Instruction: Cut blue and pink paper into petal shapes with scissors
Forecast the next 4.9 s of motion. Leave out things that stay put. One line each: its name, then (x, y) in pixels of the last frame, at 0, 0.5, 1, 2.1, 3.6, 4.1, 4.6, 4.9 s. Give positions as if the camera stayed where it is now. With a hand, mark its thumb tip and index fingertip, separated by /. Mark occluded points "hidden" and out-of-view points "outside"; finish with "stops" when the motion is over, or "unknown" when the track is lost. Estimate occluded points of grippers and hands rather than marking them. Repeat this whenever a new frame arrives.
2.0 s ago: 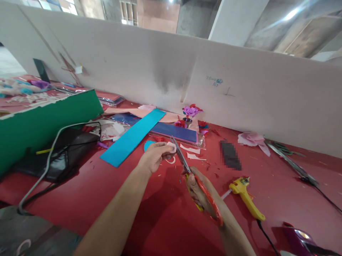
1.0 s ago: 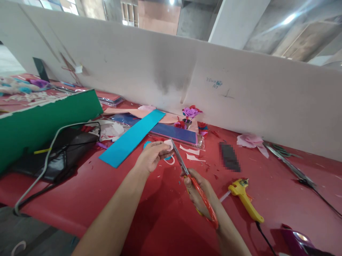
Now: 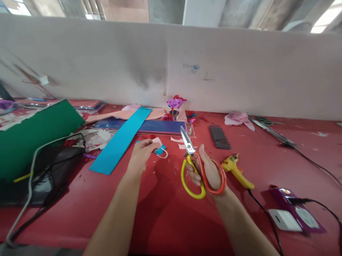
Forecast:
scissors with red and yellow handles: (196, 164) (209, 154) (215, 149) (213, 150) (190, 159) (209, 151) (196, 151) (191, 151)
small trimmed pink paper petal: (157, 142) (187, 159) (187, 159) hidden hidden hidden (173, 152) (171, 147)
curled pink paper scrap: (164, 154) (175, 153) (183, 144) (167, 160) hidden hidden hidden hidden
thin pink paper scrap: (177, 139) (177, 139) (188, 141) hidden hidden hidden hidden hidden
left hand: (161, 143)/(159, 145) (173, 153)/(175, 153) (183, 147)/(187, 142) (164, 164)/(169, 161) unknown
right hand: (198, 146)/(187, 159) (207, 143)/(201, 147) (213, 141)/(210, 144) (207, 146)/(207, 144) (185, 158)/(184, 153) (204, 147)/(205, 150) unknown

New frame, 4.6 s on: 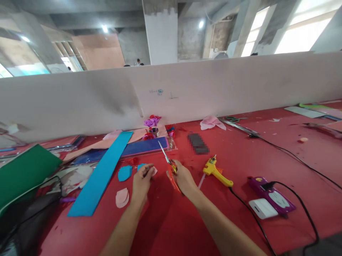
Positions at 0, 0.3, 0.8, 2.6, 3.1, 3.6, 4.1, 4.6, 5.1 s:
scissors with red and yellow handles: (177, 163) (174, 164) (170, 164) (171, 167) stops
small trimmed pink paper petal: (154, 171) (152, 166) (153, 169) (153, 185) stops
small pink paper petal template: hidden hidden hidden (123, 197) (121, 198) (110, 199) (115, 199) (87, 200) (80, 206)
left hand: (155, 168)/(154, 167) (153, 169)/(150, 166) (154, 169)/(153, 169) (122, 199)/(121, 195) (119, 199)/(121, 196) (104, 200)/(105, 194) (110, 201)/(113, 200) (84, 205)/(86, 202) (75, 208)/(76, 208)

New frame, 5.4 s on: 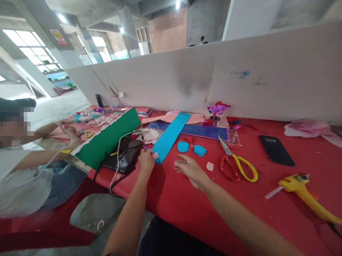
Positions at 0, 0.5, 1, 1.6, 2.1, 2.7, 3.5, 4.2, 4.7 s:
small pink paper petal template: (155, 156) (148, 147) (170, 156) (187, 165) (190, 170) (191, 171) (191, 173) stops
long bright blue paper strip: (170, 137) (167, 137) (180, 139) (198, 147) stops
left hand: (154, 156)/(155, 155) (150, 148)/(148, 148) (172, 156)/(168, 156) (187, 167)/(183, 166) (189, 171)/(186, 170) (190, 171)/(188, 170) (190, 173)/(184, 168) (191, 174)/(186, 168) (195, 173)/(193, 172)
right hand: (175, 162)/(176, 156) (165, 140)/(163, 144) (179, 134)/(182, 126) (196, 161)/(196, 155) (196, 165)/(197, 153) (194, 166)/(196, 155) (193, 167)/(197, 156) (194, 169)/(197, 157) (194, 170)/(196, 158)

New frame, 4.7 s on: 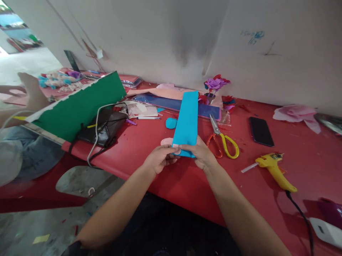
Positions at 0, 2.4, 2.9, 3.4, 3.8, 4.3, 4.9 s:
scissors with red and yellow handles: (220, 138) (201, 160) (192, 147) (189, 146) (187, 145) (184, 143) (182, 141)
small pink paper petal template: (176, 149) (153, 134) stops
long bright blue paper strip: (187, 123) (175, 116) (172, 116) (171, 116) stops
left hand: (180, 148)/(178, 148) (154, 134)/(152, 134) (153, 136)/(153, 137) stops
right hand: (179, 145)/(183, 135) (200, 159)/(200, 171) (192, 143)/(188, 154) unknown

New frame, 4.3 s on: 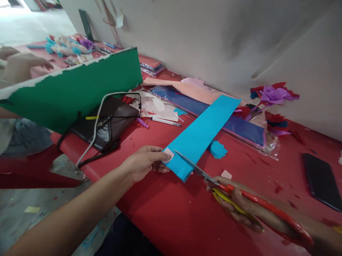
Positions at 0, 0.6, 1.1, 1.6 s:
scissors with red and yellow handles: (223, 189) (217, 182) (215, 183) hidden
small pink paper petal template: (168, 155) (168, 155) (169, 156) (179, 166)
long bright blue paper strip: (203, 134) (202, 132) (202, 134) (219, 133)
left hand: (173, 156)/(171, 159) (173, 156)/(172, 159) (175, 157)/(173, 160) (185, 167)/(182, 166)

